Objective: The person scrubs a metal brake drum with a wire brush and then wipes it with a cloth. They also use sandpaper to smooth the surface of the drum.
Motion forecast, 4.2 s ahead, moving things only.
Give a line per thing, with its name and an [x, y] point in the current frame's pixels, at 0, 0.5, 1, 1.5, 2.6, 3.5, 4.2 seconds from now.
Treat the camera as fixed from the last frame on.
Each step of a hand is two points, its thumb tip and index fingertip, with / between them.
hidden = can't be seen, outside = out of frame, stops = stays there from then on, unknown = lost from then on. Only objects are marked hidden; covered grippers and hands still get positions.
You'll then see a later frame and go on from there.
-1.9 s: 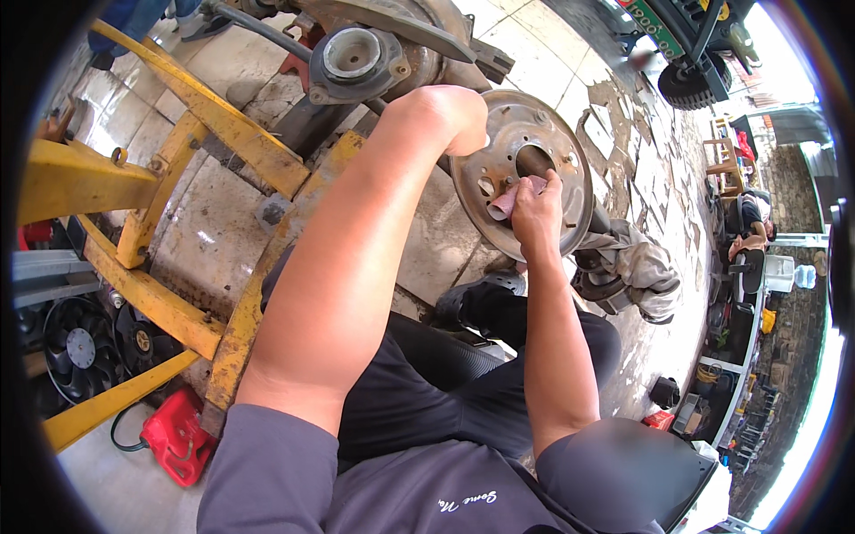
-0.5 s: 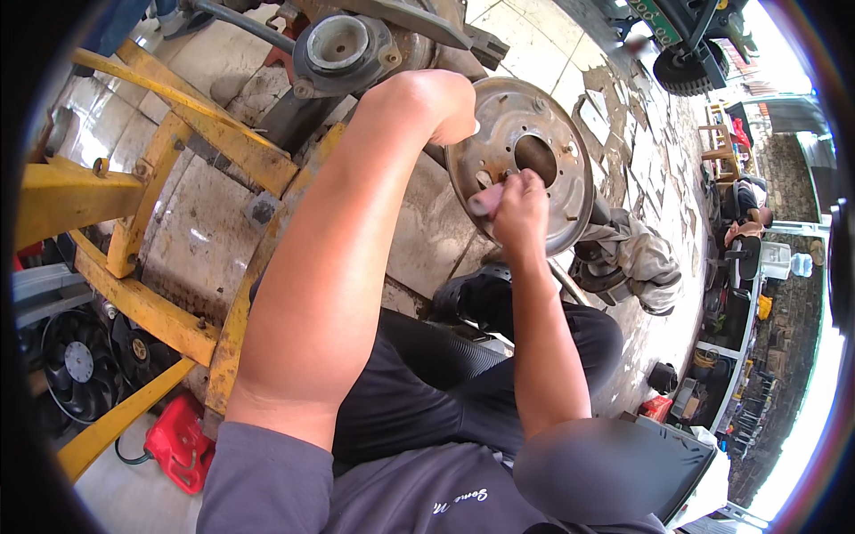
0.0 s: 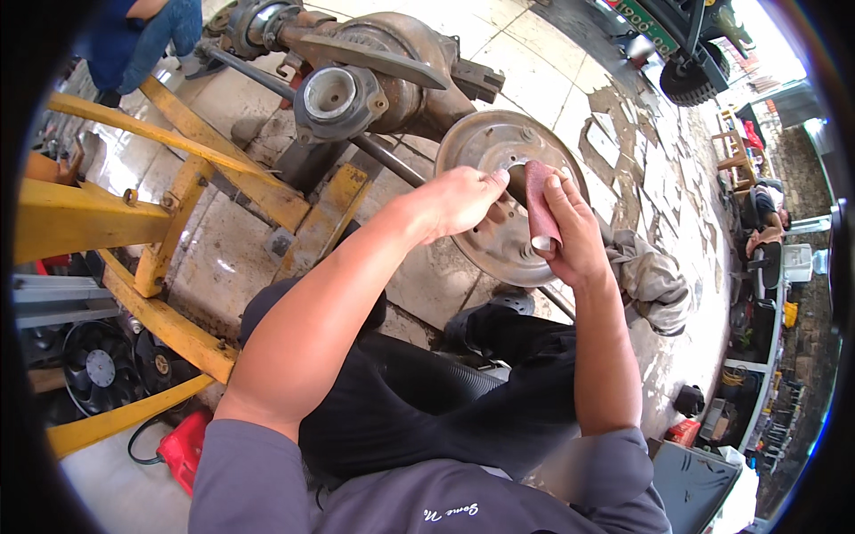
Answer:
red sandpaper with white backing: [541, 208] [537, 197] [498, 165] [452, 190] [447, 174] [451, 182] [440, 195]
left hand: [508, 175]/[497, 200] [524, 165]/[532, 179] [504, 159]/[504, 156] [433, 209]/[456, 195] [436, 197]/[468, 184] [434, 195]/[460, 178] [440, 212]/[463, 192]
right hand: [552, 176]/[534, 170] [546, 174]/[543, 160] [557, 173]/[546, 165] [584, 181]/[588, 164] [566, 192]/[586, 164] [565, 201]/[588, 169] [557, 204]/[581, 169]

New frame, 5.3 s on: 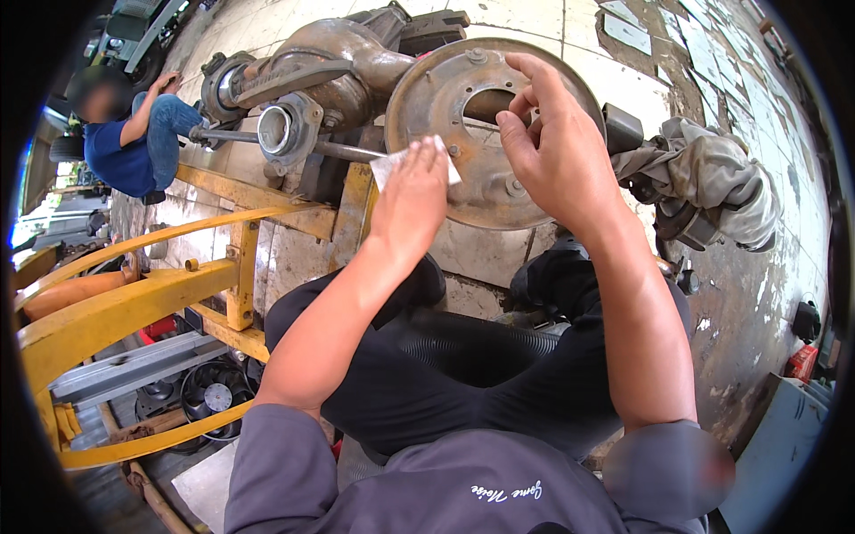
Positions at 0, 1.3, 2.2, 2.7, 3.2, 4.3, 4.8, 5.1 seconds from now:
left hand: [427, 179]/[436, 146] [409, 179]/[438, 147] [417, 176]/[436, 143] [412, 180]/[431, 142] [412, 179]/[431, 142] [411, 179]/[444, 148] [418, 176]/[436, 142] [423, 182]/[435, 149]
right hand: [505, 121]/[511, 64] [505, 120]/[510, 60] [503, 122]/[508, 61] [501, 122]/[506, 63] [500, 126]/[504, 91] [544, 165]/[551, 144] [524, 171]/[529, 146] [515, 169]/[518, 139]

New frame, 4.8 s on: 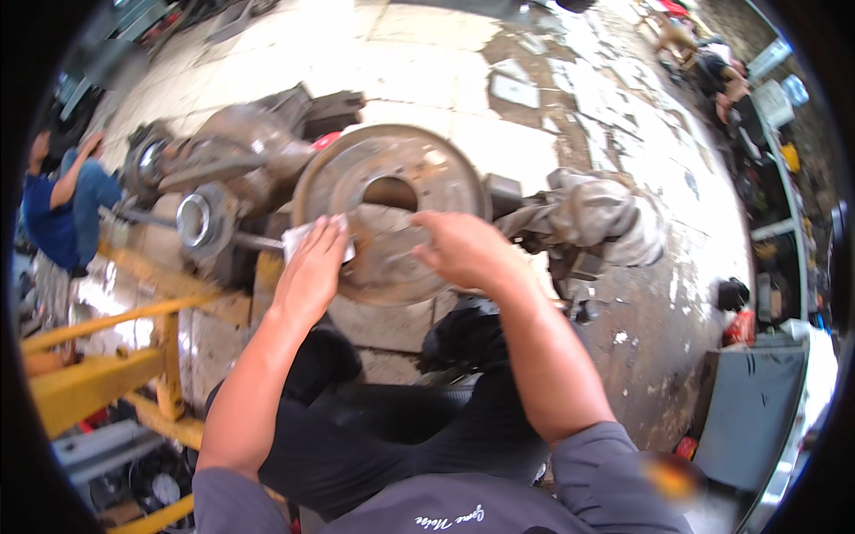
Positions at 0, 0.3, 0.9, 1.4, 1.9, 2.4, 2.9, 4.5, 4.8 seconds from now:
red sandpaper with white backing: [318, 240] [320, 253] [334, 268] [337, 270] [326, 258] [300, 198] [323, 198] [318, 197] [312, 196]
dirty grey cloth: [597, 220] [597, 220] [597, 220] [597, 220] [597, 220] [597, 220] [584, 205] [476, 247] [477, 230]
left hand: [327, 261]/[341, 228] [333, 266]/[341, 234] [348, 274]/[341, 238] [352, 281]/[346, 245] [333, 273]/[339, 241] [299, 216]/[303, 192] [318, 228]/[315, 193] [319, 225]/[295, 196] [313, 224]/[294, 198]
right hand: [421, 249]/[425, 225] [413, 248]/[415, 220] [403, 254]/[405, 231] [413, 250]/[420, 241] [413, 257]/[415, 227] [520, 202]/[528, 171] [580, 183]/[573, 173] [354, 254]/[339, 239] [369, 251]/[352, 241]

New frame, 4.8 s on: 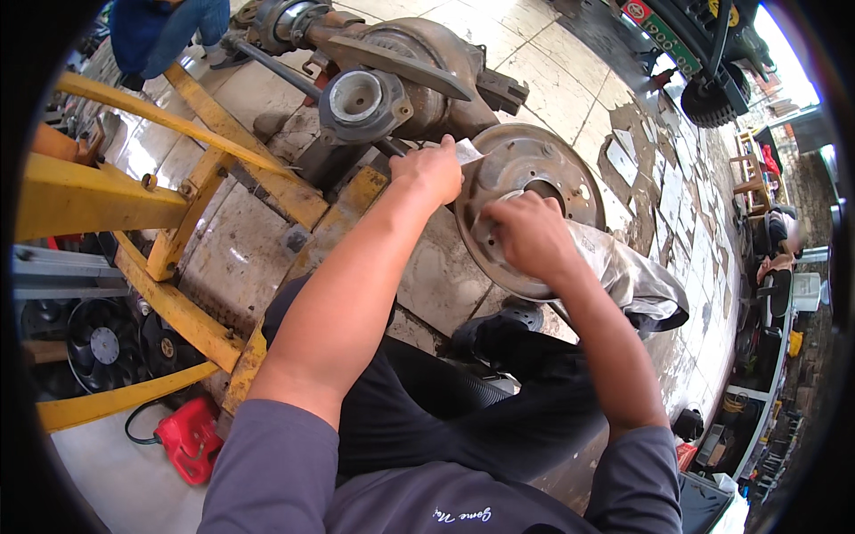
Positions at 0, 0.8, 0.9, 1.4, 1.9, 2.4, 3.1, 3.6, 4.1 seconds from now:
dirty grey cloth: [625, 274] [630, 284] [632, 286] [623, 280] [637, 284] [630, 287] [633, 286] [611, 289] [622, 284]
right hand: [502, 232]/[490, 215] [526, 227]/[527, 209] [526, 233]/[527, 217] [504, 219]/[504, 208] [558, 235]/[553, 223] [524, 240]/[523, 232] [548, 216]/[550, 208] [495, 215]/[504, 217] [524, 195]/[505, 187]

